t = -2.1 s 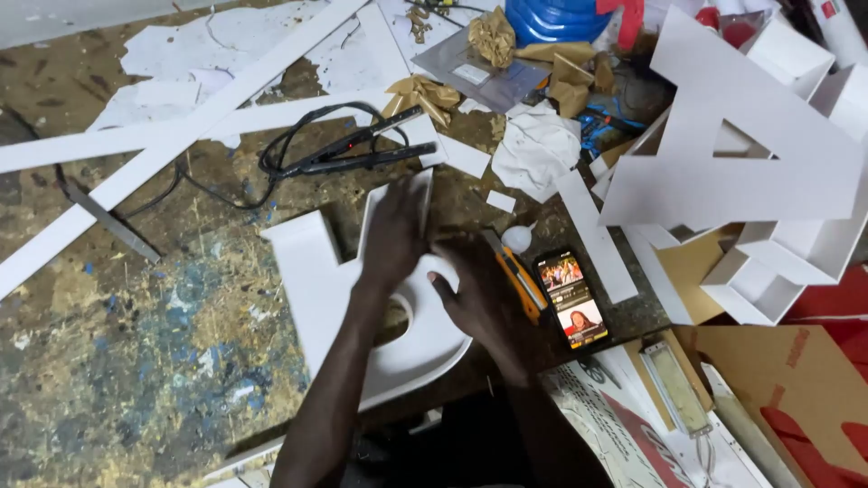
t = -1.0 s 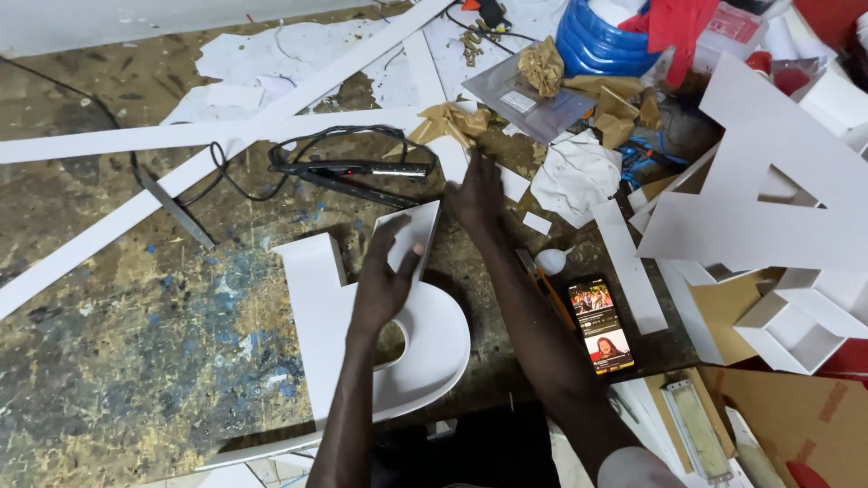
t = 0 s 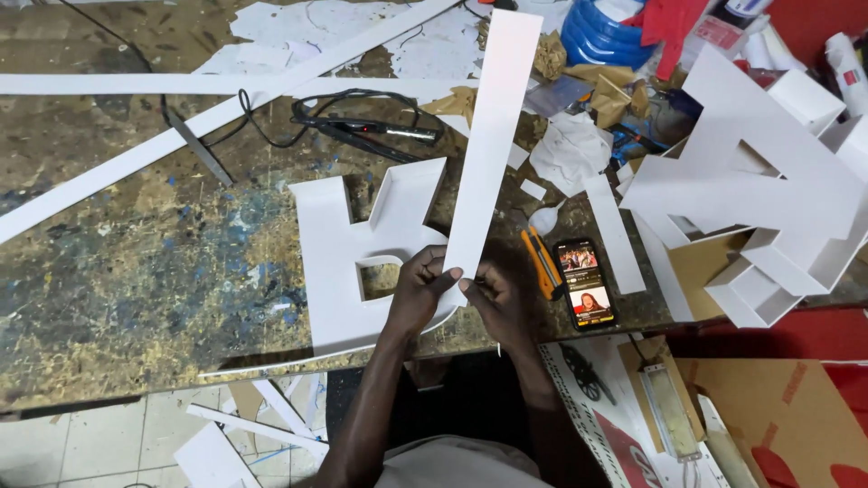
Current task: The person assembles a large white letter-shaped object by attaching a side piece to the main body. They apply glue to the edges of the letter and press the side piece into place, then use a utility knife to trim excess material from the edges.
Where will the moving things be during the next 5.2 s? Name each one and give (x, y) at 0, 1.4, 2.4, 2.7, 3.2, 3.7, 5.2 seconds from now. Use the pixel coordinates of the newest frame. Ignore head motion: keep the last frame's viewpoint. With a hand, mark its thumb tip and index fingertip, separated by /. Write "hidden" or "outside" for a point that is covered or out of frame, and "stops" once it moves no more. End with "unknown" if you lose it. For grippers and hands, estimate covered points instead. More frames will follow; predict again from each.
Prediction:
white foam board strip: (491, 146) (379, 287) (326, 287) (331, 292) (307, 270) (332, 233) (489, 201)
left hand: (458, 271)/(462, 252) (294, 274)/(277, 253) (197, 278)/(218, 270) (179, 288)/(198, 287) (423, 275)/(425, 249) (413, 272)/(417, 256) (529, 287)/(536, 281)
right hand: (455, 279)/(459, 287) (445, 313)/(437, 299) (452, 292)/(446, 283) (442, 293)/(447, 248) (421, 312)/(453, 247) (483, 304)/(480, 304) (614, 282)/(605, 270)

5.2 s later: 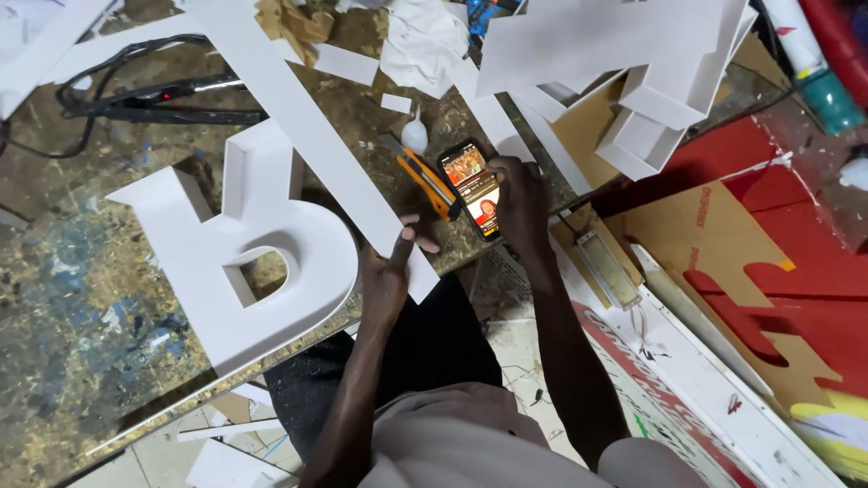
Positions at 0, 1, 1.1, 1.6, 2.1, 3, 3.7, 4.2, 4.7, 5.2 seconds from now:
white foam board strip: (315, 142) (293, 158) (269, 165) (138, 286) (60, 278) outside (140, 257) (195, 325) (170, 353) (217, 341)
left hand: (401, 224)/(411, 213) (375, 240)/(393, 245) (347, 245)/(363, 245) (197, 288)/(190, 262) (136, 372)/(161, 333) (66, 324)/(92, 304) (162, 333)/(141, 289) (61, 331)/(34, 299) outside outside/(13, 345)
right hand: (504, 179)/(491, 170) (389, 240)/(369, 223) (363, 248)/(350, 213) (301, 310)/(285, 257) (224, 333)/(217, 267) (265, 327)/(221, 277) (280, 322)/(293, 340) (337, 335)/(348, 347) (330, 332)/(344, 346) (328, 337)/(332, 341)

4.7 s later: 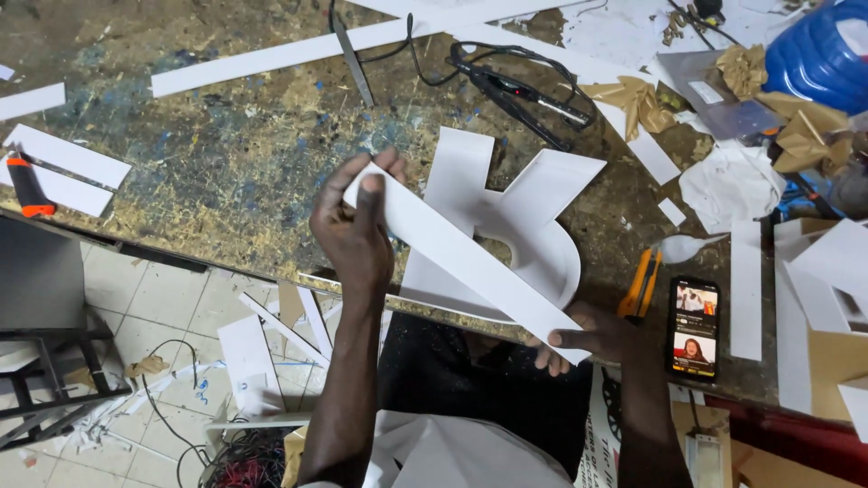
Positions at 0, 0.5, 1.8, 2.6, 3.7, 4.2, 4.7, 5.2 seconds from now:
white letter R channel body: (495, 221) (495, 221) (406, 207) (424, 185) (424, 185) (424, 185) (416, 190) (453, 180)
white foam board strip: (468, 263) (472, 277) (648, 177) (483, 199) (474, 271) (455, 273) (362, 299) (396, 250)
left hand: (373, 175)/(363, 156) (361, 181)/(380, 179) (419, 243)/(424, 235) (503, 171)/(491, 125) (515, 264)/(542, 247) (486, 271)/(510, 241) (458, 280)/(454, 267) (468, 273)/(472, 264)
right hand: (545, 338)/(532, 354) (531, 338)/(522, 342) (584, 264)/(582, 248) (479, 296)/(492, 254) (611, 254)/(594, 229) (564, 253)/(559, 236) (537, 257)/(529, 225) (526, 303)/(538, 266)

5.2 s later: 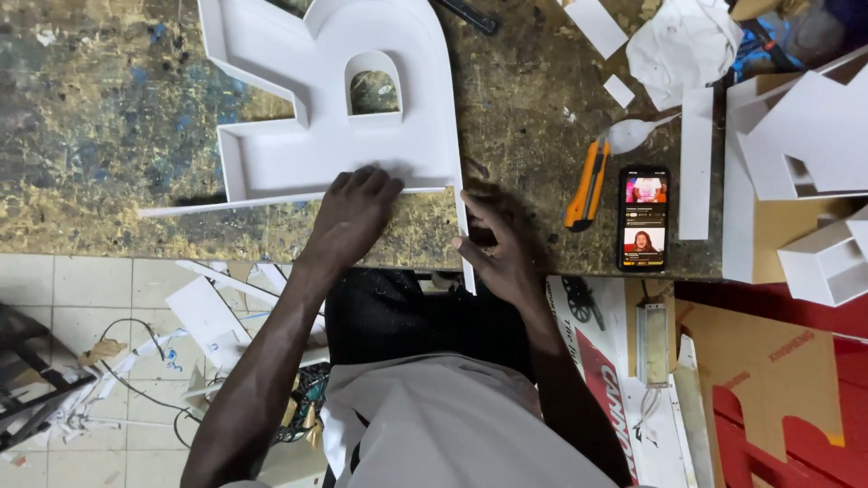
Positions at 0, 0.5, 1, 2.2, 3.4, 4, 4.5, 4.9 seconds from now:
small white glue bottle: (631, 134) (631, 134) (631, 134) (631, 134) (592, 114) (445, 114) (438, 109) (436, 116)
left hand: (392, 208)/(395, 196) (406, 207)/(422, 171) (410, 192)/(420, 180) (419, 191)/(422, 189) (428, 186)/(423, 194) (432, 204)/(434, 199) (433, 190)/(430, 192) (434, 191)/(430, 191)
right hand: (456, 236)/(465, 190) (460, 200)/(464, 164) (463, 198)/(463, 172) (464, 199)/(465, 174) (592, 119)/(609, 83) (432, 124)/(428, 96) (425, 119)/(418, 98) (423, 125)/(418, 98)

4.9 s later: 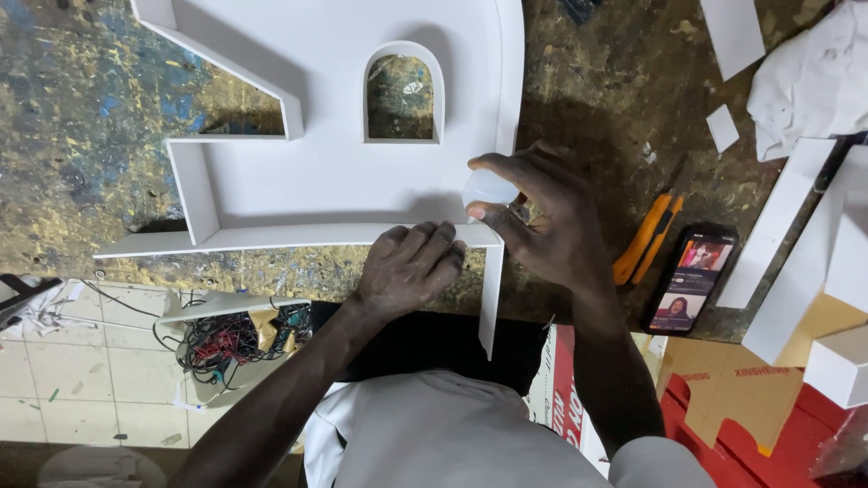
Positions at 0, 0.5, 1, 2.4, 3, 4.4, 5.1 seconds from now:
small white glue bottle: (491, 191) (546, 206) (542, 215) (574, 194) (570, 208) stops
right hand: (471, 203)/(470, 161) (522, 220)/(531, 167) (520, 226)/(529, 173) (567, 208)/(601, 173) (560, 223)/(598, 196) (508, 269)/(509, 239) (504, 238)/(511, 238)

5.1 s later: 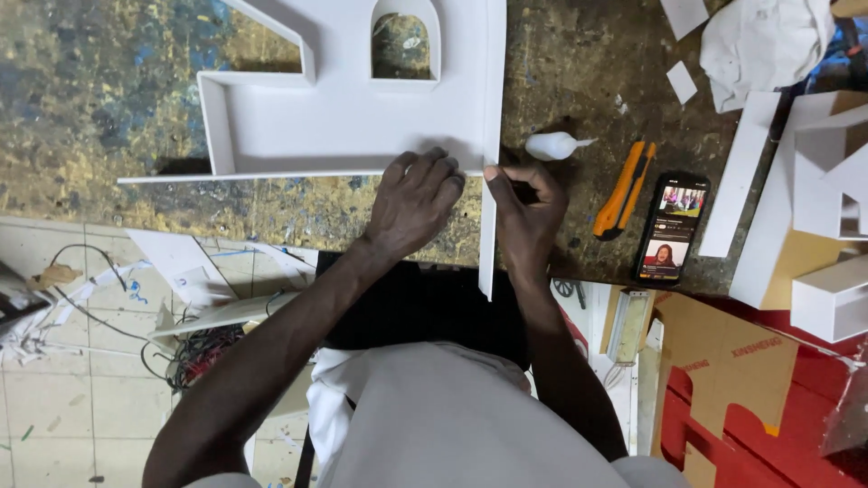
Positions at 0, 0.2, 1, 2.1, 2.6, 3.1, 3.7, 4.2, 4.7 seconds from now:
left hand: (456, 180)/(460, 178) (431, 192)/(445, 167) (371, 186)/(381, 179) (409, 183)/(406, 187) (413, 184)/(409, 189) (412, 184)/(411, 186) (418, 178)/(412, 186) stops
right hand: (497, 169)/(503, 172) (500, 168)/(503, 171) (488, 179)/(486, 152) (504, 166)/(498, 142) (509, 191)/(503, 172) (509, 190)/(503, 172) (509, 185)/(504, 169) (511, 188)/(503, 170) (509, 192)/(501, 173)

